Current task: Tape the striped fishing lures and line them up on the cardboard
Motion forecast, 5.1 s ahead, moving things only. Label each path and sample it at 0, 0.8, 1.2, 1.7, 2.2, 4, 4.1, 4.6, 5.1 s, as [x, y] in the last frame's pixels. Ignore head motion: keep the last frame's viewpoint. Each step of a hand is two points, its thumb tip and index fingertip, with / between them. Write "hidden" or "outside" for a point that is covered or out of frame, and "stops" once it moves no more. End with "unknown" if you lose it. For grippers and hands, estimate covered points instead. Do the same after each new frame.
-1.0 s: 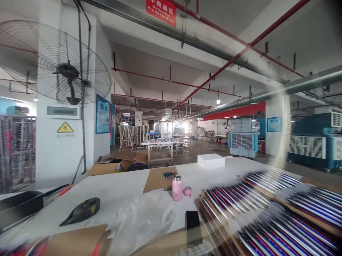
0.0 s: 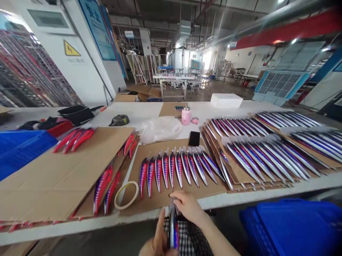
red and purple striped fishing lure: [174, 229] [174, 225] [173, 224] [173, 224] [173, 225] [174, 226] [173, 224] [166, 197] [153, 171]
left hand: [166, 234]/[161, 207] [168, 205]/[175, 190] [170, 204]/[171, 209] [170, 204]/[172, 208] [168, 204]/[171, 208] [170, 206]/[174, 204] [169, 226]/[170, 207] [163, 208]/[160, 191] [151, 168]/[152, 162]
right hand: [177, 201]/[168, 198] [177, 203]/[174, 209] [179, 204]/[174, 209] [179, 203]/[175, 208] [179, 204]/[174, 208] [180, 204]/[175, 208] [180, 206]/[174, 208] [197, 189]/[194, 188] [197, 194]/[193, 190]

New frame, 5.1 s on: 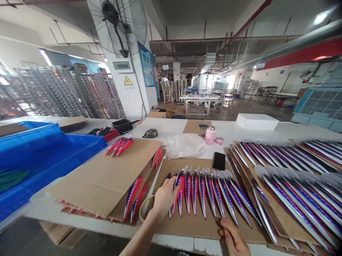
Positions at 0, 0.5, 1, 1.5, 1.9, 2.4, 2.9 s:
roll of masking tape: [146, 208] [151, 209] [167, 225] [191, 250] [195, 238] [196, 254] [190, 243]
left hand: [176, 185]/[178, 179] [144, 232]/[151, 220] outside [185, 235]/[188, 231] [188, 235]/[188, 245] [186, 238]/[187, 245] [182, 231]/[185, 227]
right hand: [224, 232]/[219, 225] [208, 233]/[202, 227] outside outside [198, 255]/[191, 233] [201, 245]/[194, 235] [198, 247]/[192, 247]

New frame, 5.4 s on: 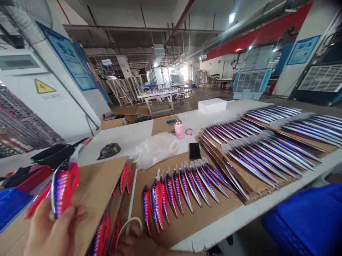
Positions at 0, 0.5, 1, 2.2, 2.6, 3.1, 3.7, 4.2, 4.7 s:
right hand: outside [198, 225]/[191, 218] [192, 238]/[185, 241] [193, 239]/[188, 246] [192, 237]/[189, 247] [193, 239]/[189, 247] [192, 239]/[189, 248] [193, 242]/[184, 239] [192, 237]/[188, 246]

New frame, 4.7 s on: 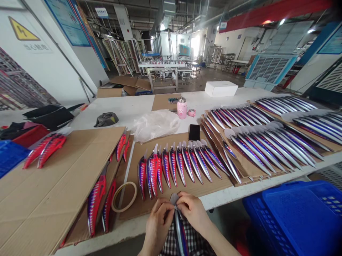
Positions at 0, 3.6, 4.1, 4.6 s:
roll of masking tape: [124, 197] [182, 210] [183, 211] [181, 214]
red and purple striped fishing lure: [180, 229] [162, 167] stops
left hand: [172, 209]/[174, 213] [172, 232]/[171, 230] [176, 233]/[173, 240] [169, 228]/[172, 231]

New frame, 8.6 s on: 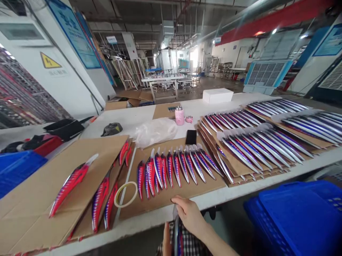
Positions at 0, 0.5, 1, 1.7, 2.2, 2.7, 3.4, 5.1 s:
red and purple striped fishing lure: [177, 233] [178, 231] [177, 226] [175, 226] [175, 225] [174, 225] [174, 224] [167, 168]
right hand: [179, 206]/[169, 202] [179, 210]/[168, 198] [180, 209]/[174, 213] [181, 209]/[174, 212] [179, 209]/[174, 212] [179, 208]/[174, 211] [178, 210]/[176, 212] [168, 164]/[162, 152]

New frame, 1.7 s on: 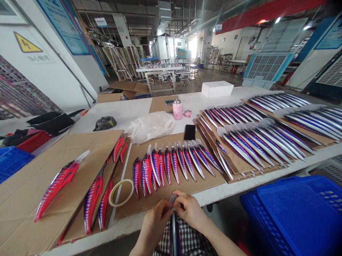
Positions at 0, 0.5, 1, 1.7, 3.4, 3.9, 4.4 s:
roll of masking tape: [121, 193] [121, 193] [121, 193] [121, 193] [121, 193] [120, 196] [124, 221]
red and purple striped fishing lure: [174, 228] [174, 227] [174, 227] [174, 226] [165, 166] [161, 165] [161, 165]
right hand: [180, 208]/[173, 212] [178, 208]/[172, 211] [178, 206]/[172, 210] [177, 209]/[175, 212] [165, 162]/[160, 149] [121, 207]/[116, 207] [127, 218]/[126, 227]

